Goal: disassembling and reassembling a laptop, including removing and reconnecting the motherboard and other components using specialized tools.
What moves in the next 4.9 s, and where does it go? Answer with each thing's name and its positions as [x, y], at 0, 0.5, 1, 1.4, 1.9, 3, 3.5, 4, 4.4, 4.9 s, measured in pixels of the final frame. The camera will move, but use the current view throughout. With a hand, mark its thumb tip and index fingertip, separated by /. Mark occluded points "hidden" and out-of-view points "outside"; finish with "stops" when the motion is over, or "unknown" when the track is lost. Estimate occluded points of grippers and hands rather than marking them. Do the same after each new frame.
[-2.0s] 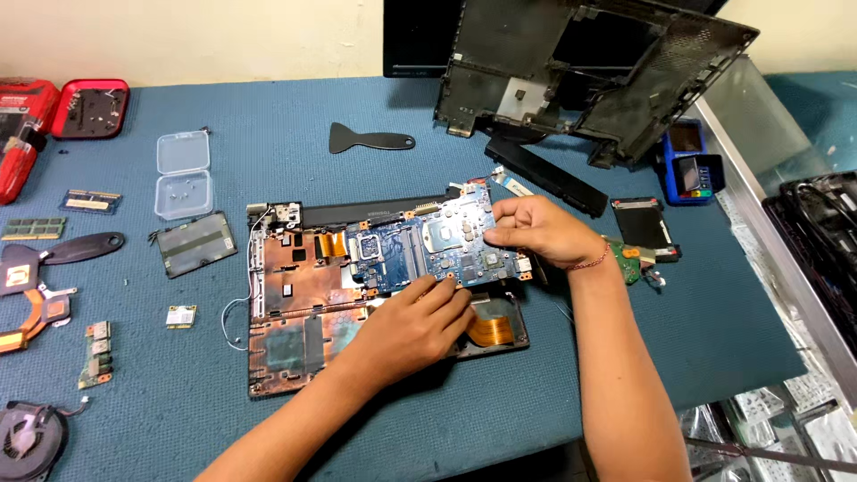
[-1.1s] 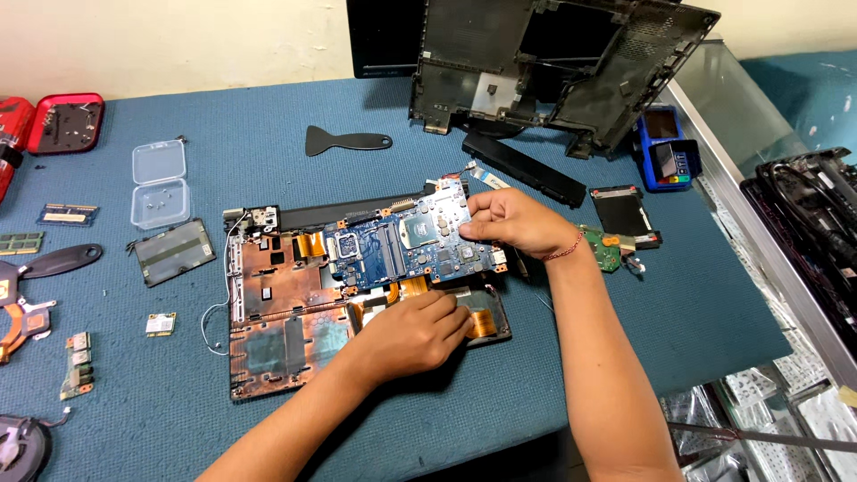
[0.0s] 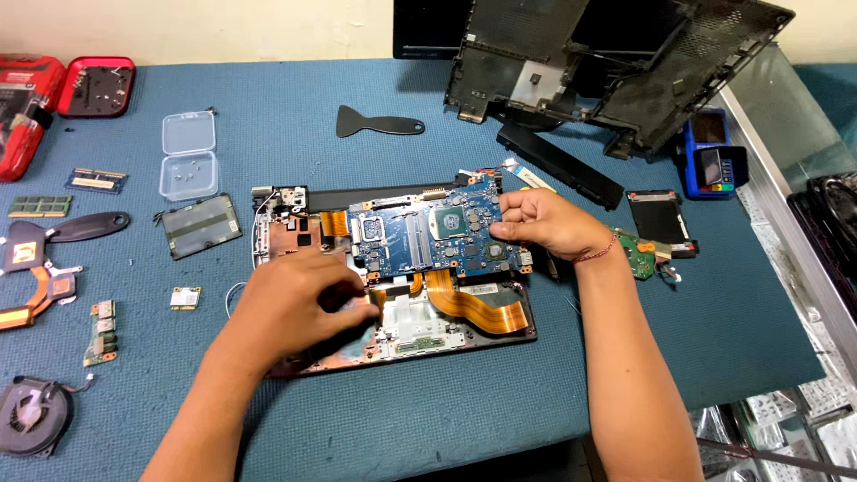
blue laptop motherboard: [435, 238] [435, 235] [440, 235] [438, 237] [439, 238] [430, 243] [429, 244] [424, 246] stops
metal tweezers: hidden hidden hidden hidden hidden [567, 307] [580, 313] [594, 328] [426, 352] [428, 350]
left hand: [368, 310]/[354, 295] [368, 328]/[362, 293] [396, 359]/[396, 345] [402, 360]/[388, 354] [343, 256]/[313, 204] [362, 259]/[330, 199] stops
right hand: [499, 232]/[496, 225] [498, 230]/[497, 224] [499, 229]/[500, 224] [500, 230]/[503, 223] [500, 233]/[501, 227] [492, 238]/[493, 230] [549, 264]/[551, 258] [587, 334]/[590, 328] [437, 361]/[429, 349] [434, 356]/[432, 350]

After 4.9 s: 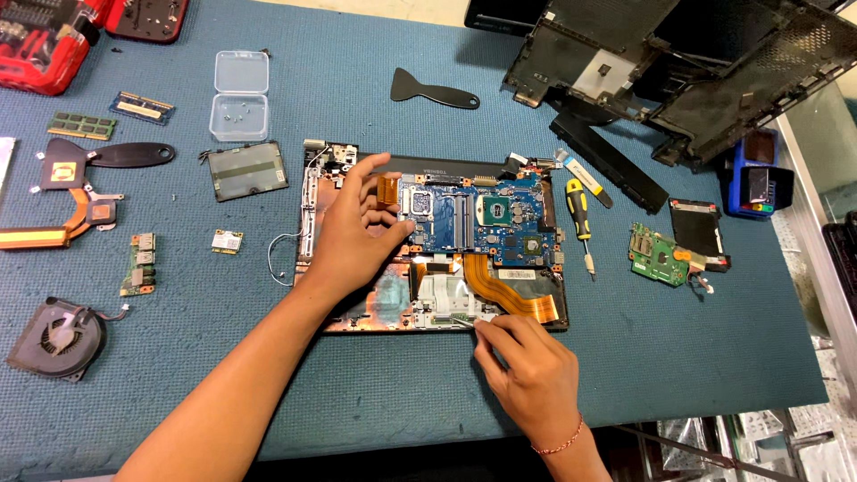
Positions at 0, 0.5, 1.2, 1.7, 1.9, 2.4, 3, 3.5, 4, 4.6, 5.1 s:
metal tweezers: [475, 325] [476, 326] [473, 325] [504, 311] [502, 297] [490, 303] [485, 325] [519, 291] [465, 306] stops
right hand: [479, 332]/[477, 326] [480, 333]/[478, 325] [474, 333]/[474, 329] [497, 321]/[484, 292] [496, 296]/[494, 299] [474, 305]/[470, 304] [462, 318]/[462, 322] [519, 291]/[513, 288] [443, 311]/[450, 308] [450, 315]/[451, 311] [452, 306]/[451, 307]

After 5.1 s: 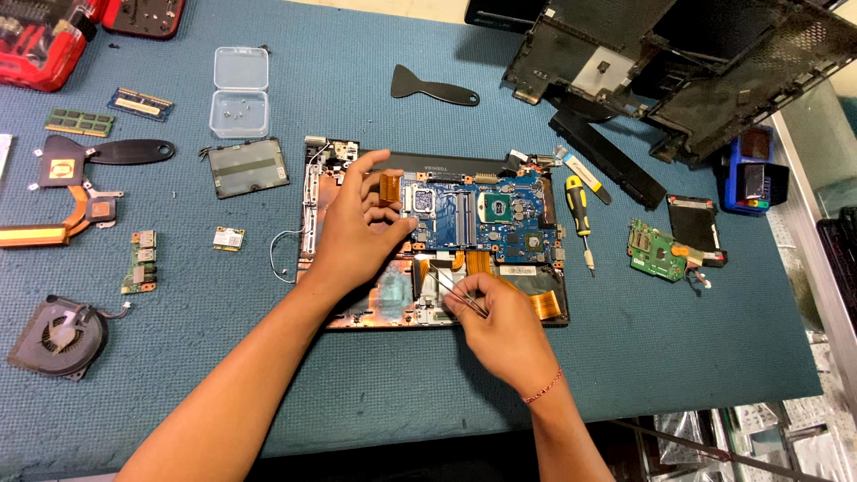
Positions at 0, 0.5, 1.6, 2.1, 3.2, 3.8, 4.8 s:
metal tweezers: [467, 301] [543, 289] [541, 322] [549, 310] [549, 315] [590, 228] [566, 222]
left hand: [410, 226]/[383, 157] [415, 222]/[387, 158] [416, 222]/[387, 157] [416, 222]/[387, 158] [416, 222]/[388, 156] [412, 217]/[370, 146] [410, 224]/[381, 151]
right hand: [453, 302]/[452, 302] [520, 300]/[521, 288] [511, 313]/[515, 319] [519, 307]/[523, 311] [515, 312]/[520, 309] [546, 247]/[575, 249] [530, 275]/[567, 260]

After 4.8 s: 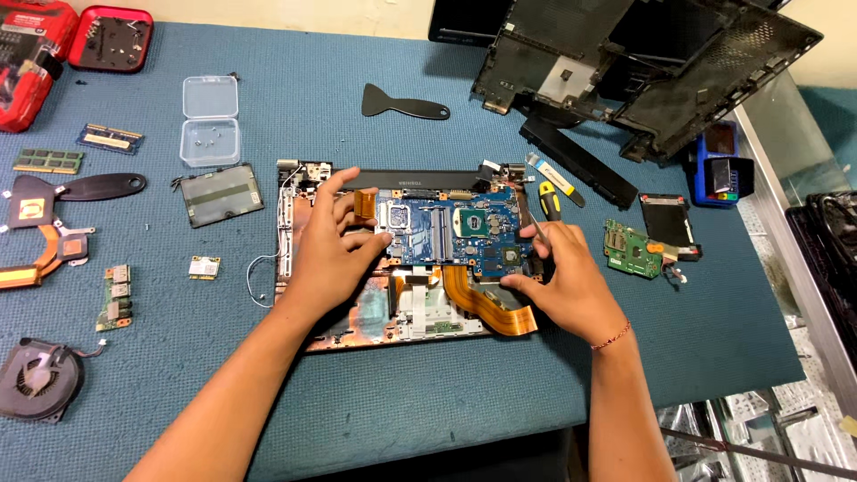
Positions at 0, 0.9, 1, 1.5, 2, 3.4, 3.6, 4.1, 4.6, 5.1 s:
blue laptop motherboard: [455, 233] [443, 199] [445, 193] [444, 173] [444, 179] [460, 225] [450, 207] [382, 153] [240, 105] [231, 108]
metal tweezers: [538, 230] [560, 208] [564, 186] [583, 137] [592, 152] [543, 190] [547, 170] [488, 90] [368, 63] [356, 182]
left hand: [385, 242]/[351, 172] [358, 208]/[322, 161] [352, 204]/[327, 160] [342, 203]/[317, 157] [322, 188]/[311, 159] [368, 222]/[385, 195] [352, 207]/[372, 182] [356, 216]/[334, 149] [330, 178]/[288, 162] [331, 184]/[290, 189]
right hand: [507, 284]/[542, 267] [510, 225]/[525, 194] [513, 209]/[544, 206] [507, 168]/[564, 164] [505, 190]/[559, 172] [519, 208]/[535, 199] [530, 182]/[537, 185] [459, 103]/[467, 103] [329, 93]/[350, 98] [341, 189]/[343, 181]

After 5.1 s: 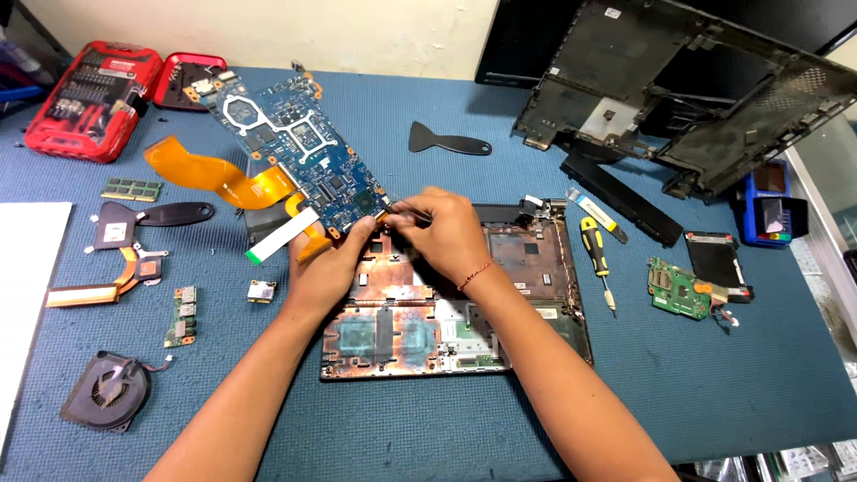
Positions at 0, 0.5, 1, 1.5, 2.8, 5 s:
blue laptop motherboard: [297, 145] [301, 143] [302, 147] [301, 143] [399, 186] [810, 380]
metal tweezers: [406, 213] [395, 212] [381, 205] [407, 195] [506, 209] hidden
left hand: [384, 214]/[342, 217] [374, 228]/[356, 218] [377, 241]/[361, 231] [372, 239]/[357, 225] [346, 222]/[365, 177] [422, 268]/[408, 198]
right hand: [391, 219]/[393, 211] [390, 214]/[402, 214] [391, 220]/[398, 212] [410, 213]/[419, 210] [544, 155]/[486, 209] outside

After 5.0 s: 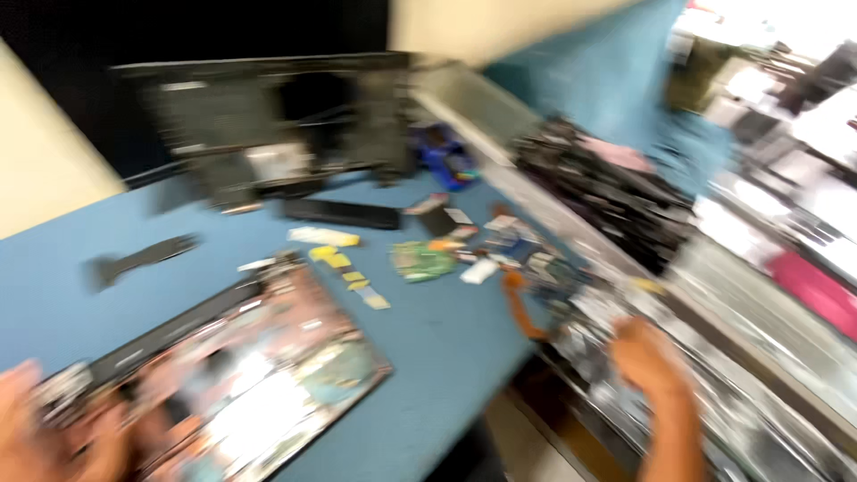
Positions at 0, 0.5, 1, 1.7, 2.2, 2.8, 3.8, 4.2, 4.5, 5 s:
laptop chassis with copper lining: [214, 382] [214, 382] [213, 396] [209, 386] [184, 396] [196, 378] [201, 373] [209, 372] [238, 397] [244, 436]
left hand: [125, 419]/[34, 372] [4, 454]/[9, 420] outside outside outside outside outside outside outside [30, 471]/[15, 452]
right hand: [629, 347]/[610, 332] [404, 350]/[408, 330] [308, 334]/[314, 291] [293, 236]/[293, 272] [283, 228]/[262, 262] [285, 224]/[256, 236] [301, 218]/[277, 248] [300, 222]/[295, 244] [286, 249]/[260, 239] [304, 276]/[283, 261]

